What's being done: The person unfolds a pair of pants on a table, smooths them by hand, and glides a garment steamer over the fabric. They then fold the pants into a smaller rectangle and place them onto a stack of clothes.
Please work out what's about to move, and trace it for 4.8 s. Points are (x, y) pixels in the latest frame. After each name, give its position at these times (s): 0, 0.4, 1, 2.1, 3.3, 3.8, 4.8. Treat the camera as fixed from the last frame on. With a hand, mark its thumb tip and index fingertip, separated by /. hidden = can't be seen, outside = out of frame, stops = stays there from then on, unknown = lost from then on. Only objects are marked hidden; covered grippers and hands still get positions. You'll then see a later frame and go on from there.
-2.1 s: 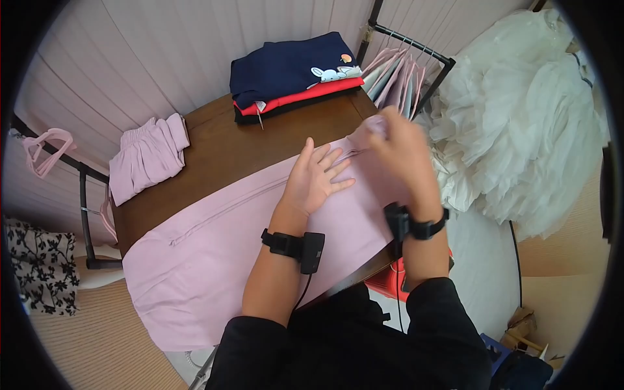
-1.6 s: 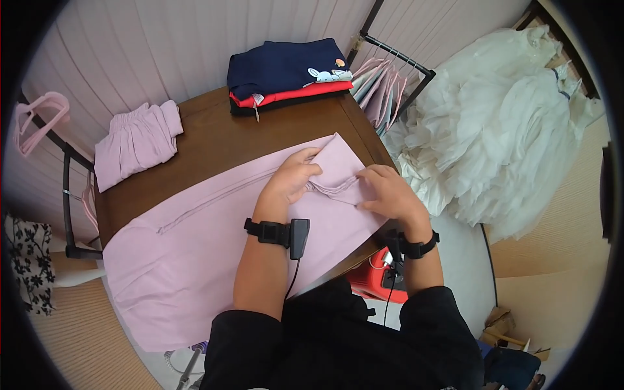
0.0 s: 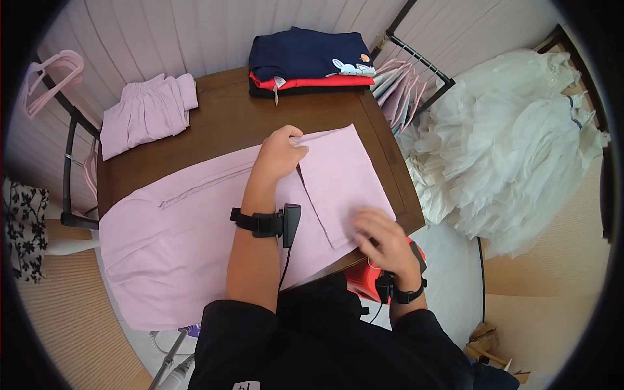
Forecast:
pink pants: (222, 224) (226, 219) (225, 209) (311, 212) (323, 207) (324, 208) (309, 215)
left hand: (303, 149)/(297, 137) (305, 146)/(300, 131) (299, 149)/(296, 136) (345, 133)/(341, 118) (357, 128)/(355, 118) (360, 135)/(359, 124) (329, 160)/(329, 151)
right hand: (358, 241)/(352, 229) (370, 227)/(377, 199) (339, 156)/(338, 134) (390, 228)/(389, 213) (400, 220)/(405, 214) (401, 218)/(404, 211) (390, 215)/(402, 196)

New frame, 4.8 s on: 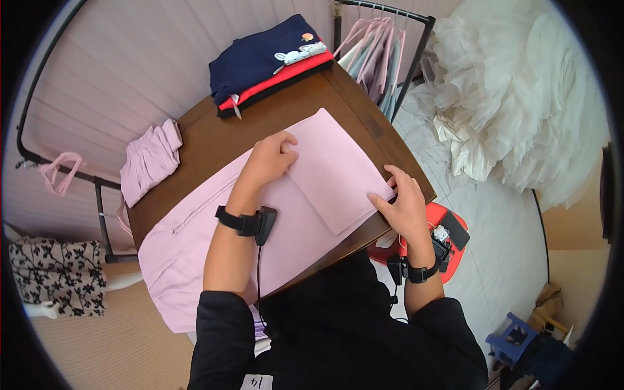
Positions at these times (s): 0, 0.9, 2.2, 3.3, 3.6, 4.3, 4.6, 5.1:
pink pants: (283, 216) (195, 252) (255, 245) (226, 244) (218, 243) (226, 237) (244, 226) (261, 218)
left hand: (294, 156)/(294, 147) (241, 134)/(269, 138) (257, 140)/(256, 140) (274, 284)/(276, 278) (269, 284)/(266, 271) (293, 260)/(290, 233) (327, 241)/(325, 211) (292, 289)/(287, 260)
right hand: (375, 197)/(388, 172) (282, 260)/(272, 251) (329, 250)/(319, 238) (334, 249)/(321, 243) (321, 241)/(312, 225) (328, 213)/(316, 195) (364, 190)/(354, 173) (375, 192)/(373, 170)

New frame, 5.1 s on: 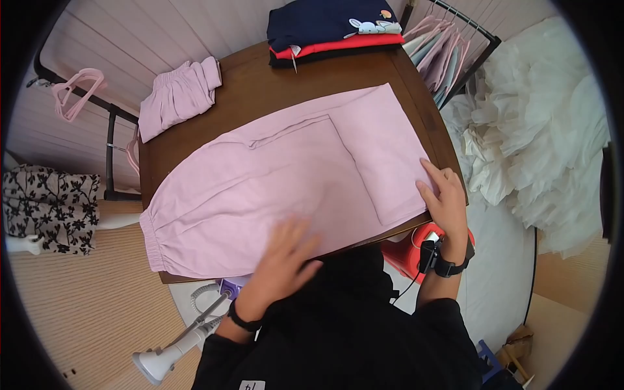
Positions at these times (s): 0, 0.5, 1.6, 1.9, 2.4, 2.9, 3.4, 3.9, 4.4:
pink pants: (297, 180) (292, 187) (330, 181) (335, 177) (334, 175) (329, 177) (330, 180) (335, 181) (334, 178)
left hand: (315, 264)/(320, 232) (216, 252)/(201, 232) (372, 103)/(363, 97) (360, 116)/(350, 108) (350, 110)/(343, 101) (335, 109)/(334, 105) (361, 94)/(354, 84) (379, 91)/(371, 85) (375, 96)/(372, 89)
right hand: (423, 184)/(425, 162) (425, 179)/(431, 157) (423, 194)/(437, 168) (426, 191)/(436, 168) (428, 193)/(438, 172) (425, 194)/(438, 171) (429, 192)/(439, 172) stops

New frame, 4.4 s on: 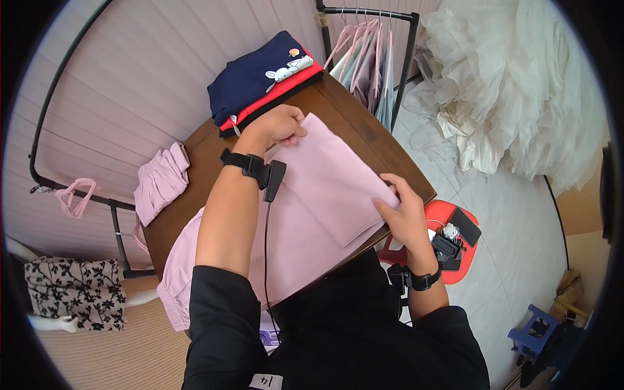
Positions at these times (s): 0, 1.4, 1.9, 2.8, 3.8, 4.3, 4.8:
pink pants: (288, 219) (246, 246) (240, 246) (249, 243) (238, 243) (240, 243) (236, 253)
left hand: (304, 135)/(300, 130) (235, 187)/(232, 171) (229, 202)/(225, 193) (227, 197)/(223, 194) (294, 304)/(289, 292) (355, 244)/(348, 226) (348, 245)/(338, 237)
right hand: (378, 202)/(385, 177) (322, 253)/(319, 228) (298, 214)/(285, 198) (270, 166)/(260, 146) (276, 181)/(263, 170) (272, 168)/(264, 172) (272, 177)/(267, 174)

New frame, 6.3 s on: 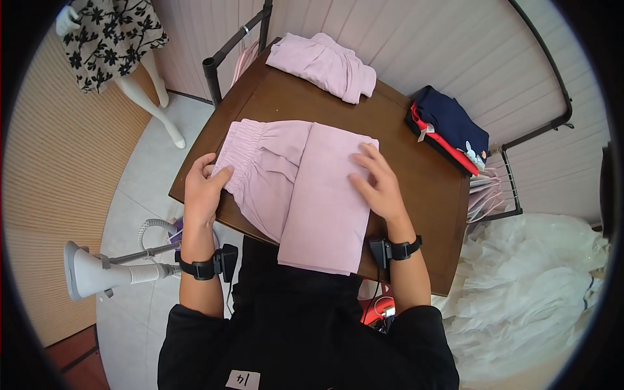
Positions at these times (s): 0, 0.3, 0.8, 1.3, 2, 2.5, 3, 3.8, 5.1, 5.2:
pink pants: (307, 190) (340, 195) (341, 194) (326, 189) (318, 191) (313, 190) (309, 190) (308, 188) (336, 188) (337, 188)
left hand: (229, 168)/(216, 155) (303, 182)/(303, 161) (347, 288)/(362, 271) (294, 266)/(295, 269) (294, 270)/(291, 273) (261, 251)/(259, 263) (247, 244)/(240, 254) (265, 258)/(255, 256) (303, 208)/(327, 189) (300, 203)/(327, 191)
right hand: (352, 181)/(353, 159) (393, 174)/(393, 162) (389, 158)/(386, 144) (385, 161)/(386, 155) (368, 187)/(373, 182) (384, 178)/(385, 175) (381, 185)/(385, 182) (387, 174)/(390, 167) (390, 174)/(387, 170) (396, 172)/(393, 168)

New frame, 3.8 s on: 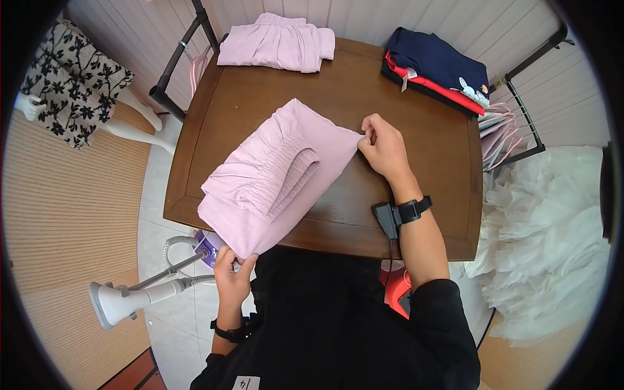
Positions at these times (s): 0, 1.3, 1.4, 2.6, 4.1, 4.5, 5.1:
pink pants: (278, 177) (301, 172) (303, 171) (296, 179) (326, 134) (337, 124) (371, 119)
left hand: (256, 256)/(246, 257) (269, 202)/(290, 176) (265, 198)/(291, 178) (300, 154)/(338, 139) (321, 151)/(307, 115) (338, 137)/(314, 107) (372, 136)/(349, 108)
right hand: (366, 139)/(368, 129) (368, 138)/(362, 134) (376, 133)/(370, 130) (404, 126)/(398, 122) (393, 138)/(384, 106) (365, 146)/(362, 110) (386, 136)/(385, 107)

